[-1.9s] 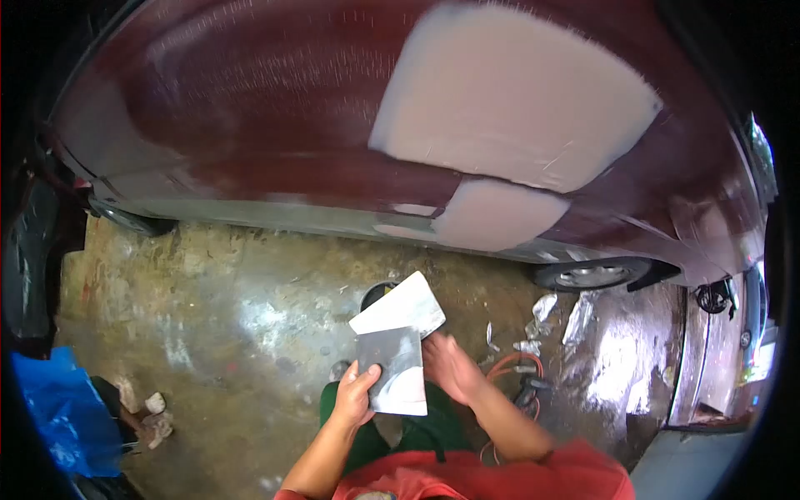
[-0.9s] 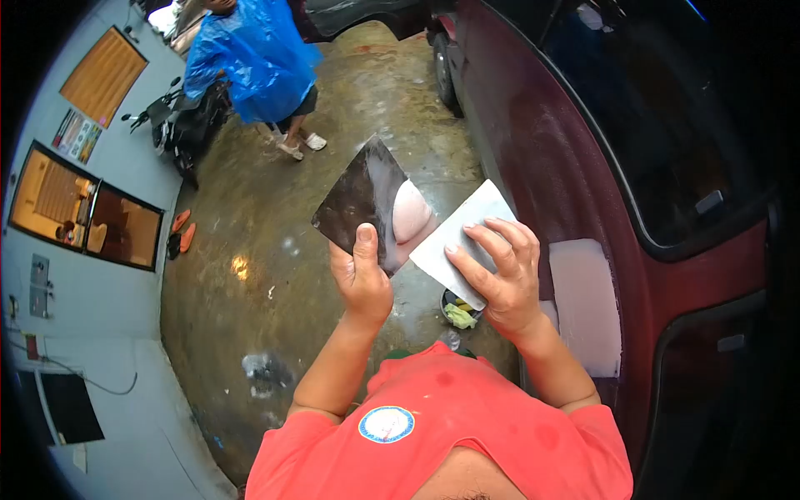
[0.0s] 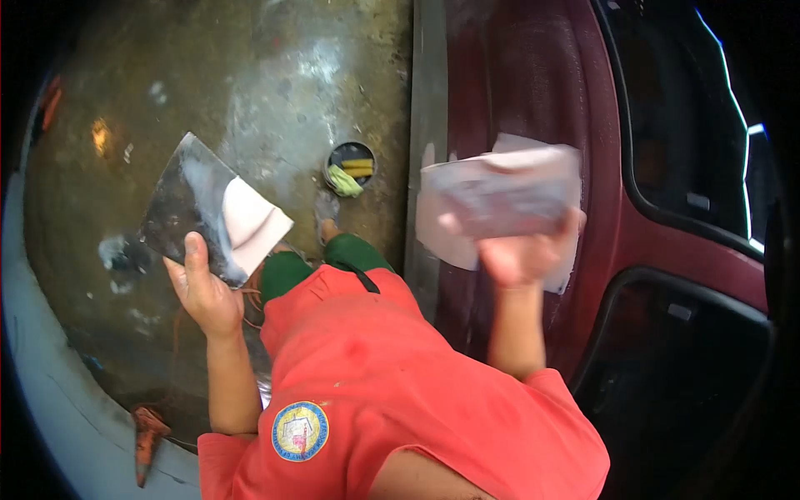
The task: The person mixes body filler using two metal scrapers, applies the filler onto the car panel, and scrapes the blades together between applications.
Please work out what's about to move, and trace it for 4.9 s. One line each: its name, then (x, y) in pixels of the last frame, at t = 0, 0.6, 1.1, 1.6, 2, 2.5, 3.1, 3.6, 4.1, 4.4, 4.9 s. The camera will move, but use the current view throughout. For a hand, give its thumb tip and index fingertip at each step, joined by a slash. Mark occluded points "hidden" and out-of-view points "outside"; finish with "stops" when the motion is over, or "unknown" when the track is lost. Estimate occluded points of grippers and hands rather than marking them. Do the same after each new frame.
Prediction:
metal scraper with a mound of pink filler: (212, 212) (231, 254) (232, 257) (242, 261) (287, 246) (306, 200) (266, 203) (254, 212) (261, 258) stops
metal scraper with a thin filler coating: (502, 191) (502, 212) (512, 205) (524, 180) (516, 165) (310, 203) (332, 199) (480, 193) (487, 169) (487, 167) (522, 174)
left hand: (188, 235)/(178, 204) (218, 266)/(213, 259) (220, 272)/(214, 264) (231, 275)/(226, 267) (268, 257)/(271, 247) (283, 203)/(296, 191) (268, 222)/(267, 207) (247, 231)/(238, 222) (251, 269)/(249, 267) stops
right hand: (584, 212)/(522, 153) (508, 249)/(500, 240) (522, 240)/(513, 229) (537, 209)/(524, 201) (532, 187)/(517, 179) (336, 247)/(310, 189) (347, 243)/(315, 215) (491, 217)/(475, 200) (498, 193)/(486, 183) (496, 190)/(485, 183) (532, 202)/(519, 192)

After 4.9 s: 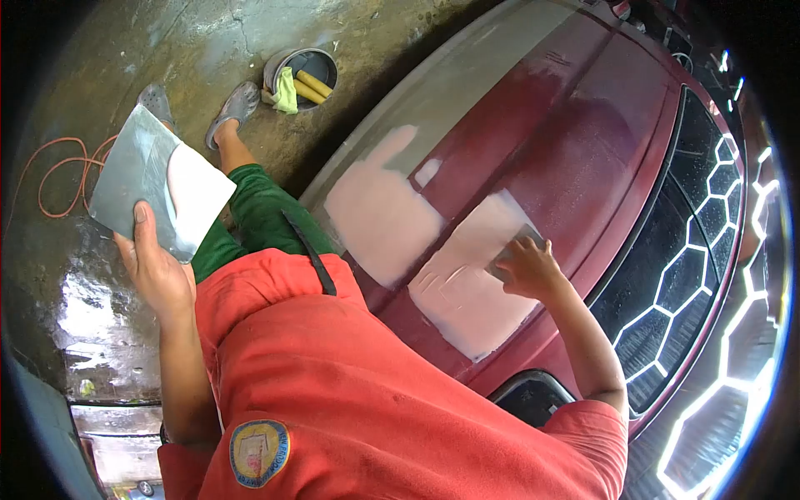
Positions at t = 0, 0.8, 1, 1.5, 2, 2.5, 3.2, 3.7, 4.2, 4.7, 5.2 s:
metal scraper with a mound of pink filler: (159, 184) (157, 196) (159, 192) (160, 195) (159, 200) (164, 185) (157, 199) (166, 194) (161, 196) (158, 202) (161, 202)
metal scraper with a thin filler coating: (515, 254) (493, 206) (504, 217) (501, 204) (495, 203) (523, 241) (476, 225) (499, 260) (472, 253) (456, 247) (504, 304)
left hand: (134, 208)/(132, 190) (143, 227)/(131, 211) (143, 223)/(131, 206) (138, 226)/(137, 205) (149, 235)/(136, 209) (145, 215)/(132, 194) (137, 227)/(130, 209) (145, 220)/(137, 194) (137, 224)/(129, 198) (138, 228)/(129, 207) (137, 231)/(133, 201)
right hand: (509, 285)/(499, 264) (493, 234)/(484, 214) (503, 245)/(495, 226) (500, 231)/(488, 213) (496, 234)/(483, 215) (521, 272)/(512, 255) (475, 256)/(464, 237) (495, 294)/(485, 272) (467, 289)/(458, 265) (451, 276)/(442, 257) (492, 334)/(485, 315)

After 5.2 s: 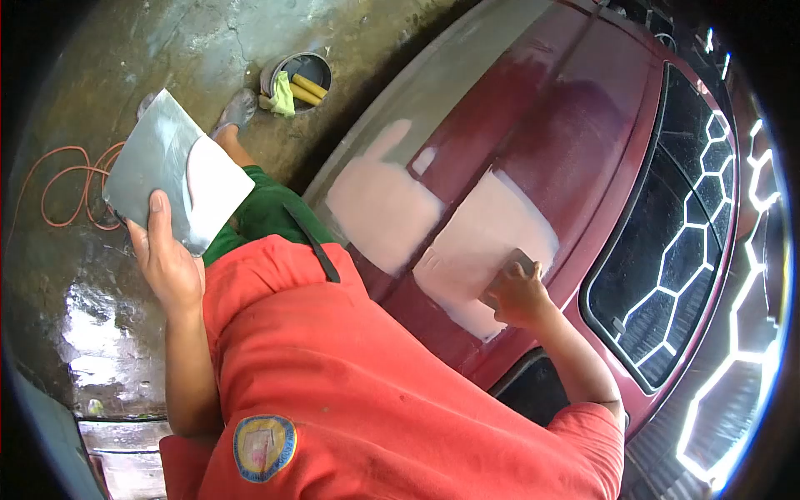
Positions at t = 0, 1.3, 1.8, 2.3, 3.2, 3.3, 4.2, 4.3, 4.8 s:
metal scraper with a mound of pink filler: (175, 174) (169, 174) (159, 178) (157, 172) (412, 357) (563, 293) (678, 141) (671, 154) (598, 156)
metal scraper with a thin filler coating: (509, 279) (473, 288) (432, 258) (483, 298) (527, 332) (580, 389) (530, 155) (525, 166) (498, 206)
left hand: (151, 197)/(147, 176) (144, 193)/(142, 171) (134, 196)/(129, 175) (131, 192)/(132, 168) outside/(421, 198) (676, 326)/(630, 173) (705, 133)/(691, 134) (693, 145)/(680, 146) (620, 149)/(609, 150)
right hand: (500, 309)/(491, 292) (460, 319)/(454, 300) (422, 289)/(416, 271) (468, 328)/(468, 317) (512, 374)/(530, 304) (521, 411)/(614, 399) (530, 161)/(529, 145) (527, 177)/(522, 159) (466, 274)/(496, 212)

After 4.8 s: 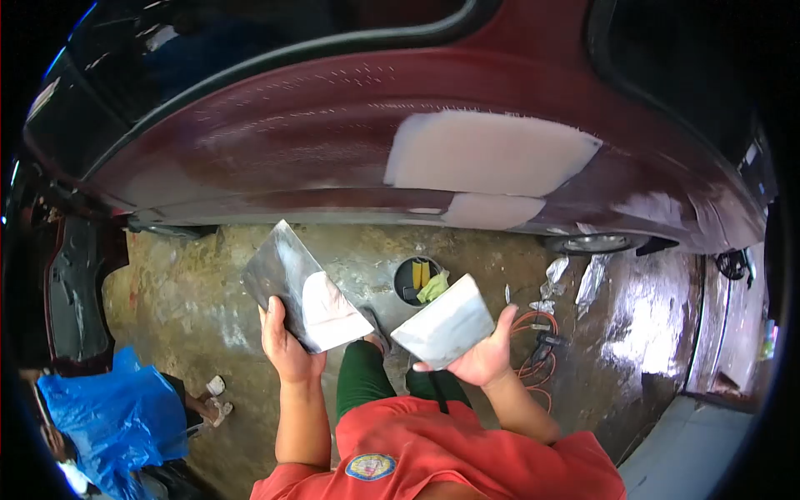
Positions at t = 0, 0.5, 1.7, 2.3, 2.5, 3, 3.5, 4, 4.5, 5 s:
metal scraper with a mound of pink filler: (301, 290) (370, 239) (374, 260) (376, 257) (377, 258) (376, 258) (380, 259) stops
metal scraper with a thin filler coating: (445, 324) (490, 261) (432, 207) (437, 205) (444, 206) (460, 212) (481, 214) (485, 214) (490, 217) (503, 216)
left hand: (269, 302)/(274, 276) (352, 242)/(352, 225) (361, 261)/(365, 250) (364, 259)/(367, 247) (365, 259)/(368, 248) stops
right hand: (517, 305)/(447, 294) (465, 289)/(495, 259) (411, 211)/(418, 207) (416, 210)/(424, 202) (422, 211)/(431, 205) (438, 217)/(449, 210) (460, 215)/(472, 210) (464, 217)/(476, 210) (470, 219)/(483, 211) (483, 216)/(496, 209)

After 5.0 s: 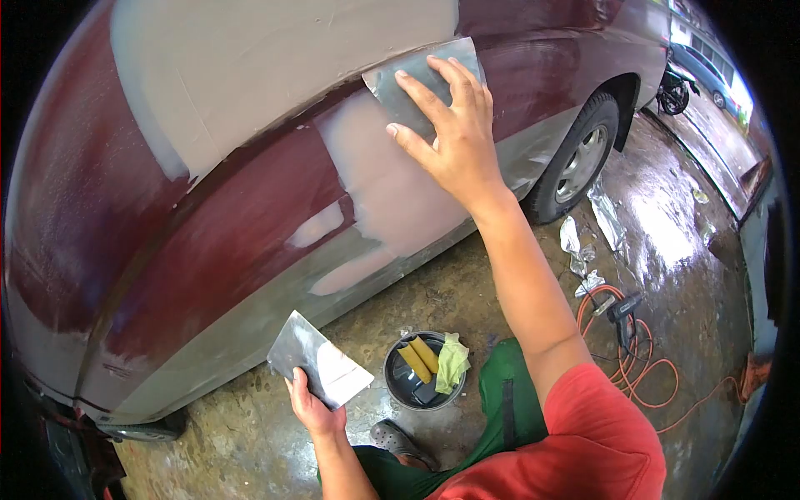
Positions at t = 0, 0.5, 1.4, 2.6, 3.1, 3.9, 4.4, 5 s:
metal scraper with a mound of pink filler: (317, 361) (320, 360) hidden (337, 372) (380, 372) (323, 373) (388, 382) (437, 383)
metal scraper with a thin filler coating: (426, 91) (433, 93) (409, 109) (481, 290) (429, 364) (403, 381) (474, 313) (495, 209)
right hand: (398, 130)/(402, 85) (409, 134)/(411, 88) (380, 151)/(379, 108) (525, 287)/(483, 265) (447, 380)/(416, 375) (422, 398)/(389, 400) (482, 329)/(473, 307) (489, 231)/(497, 195)

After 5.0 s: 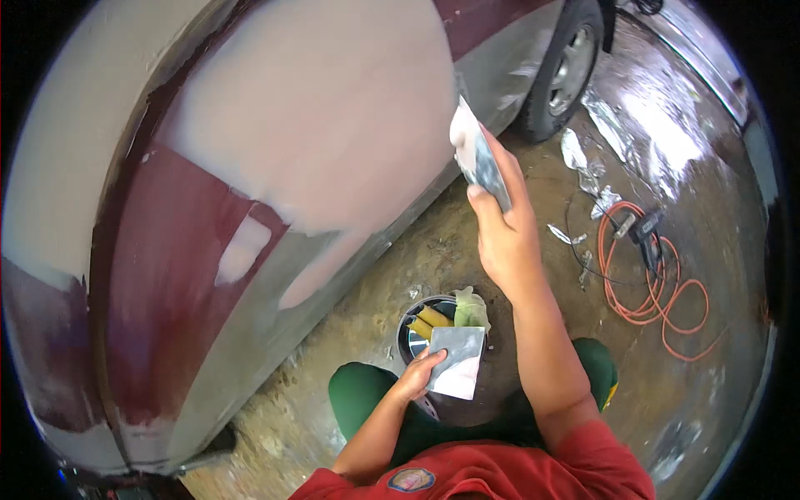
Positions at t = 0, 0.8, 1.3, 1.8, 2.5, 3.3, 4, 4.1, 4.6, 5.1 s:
metal scraper with a mound of pink filler: (455, 361) (437, 384) (440, 379) (431, 381) (441, 383) (455, 347) hidden hidden (480, 433) (314, 499)
metal scraper with a thin filler coating: (479, 155) (428, 94) (390, 196) (406, 136) (443, 88) (466, 260) hidden hidden (740, 322) (443, 43)
left hand: (444, 350)/(451, 343) (432, 372)/(443, 364) (436, 366)/(447, 359) (425, 368)/(435, 361) (436, 372)/(446, 363) (442, 331)/(454, 323) unknown
right hand: (477, 190)/(477, 134) (435, 142)/(424, 79) (403, 242)/(382, 183) (411, 189)/(408, 124) (449, 131)/(448, 60) (459, 326)/(450, 254) unknown

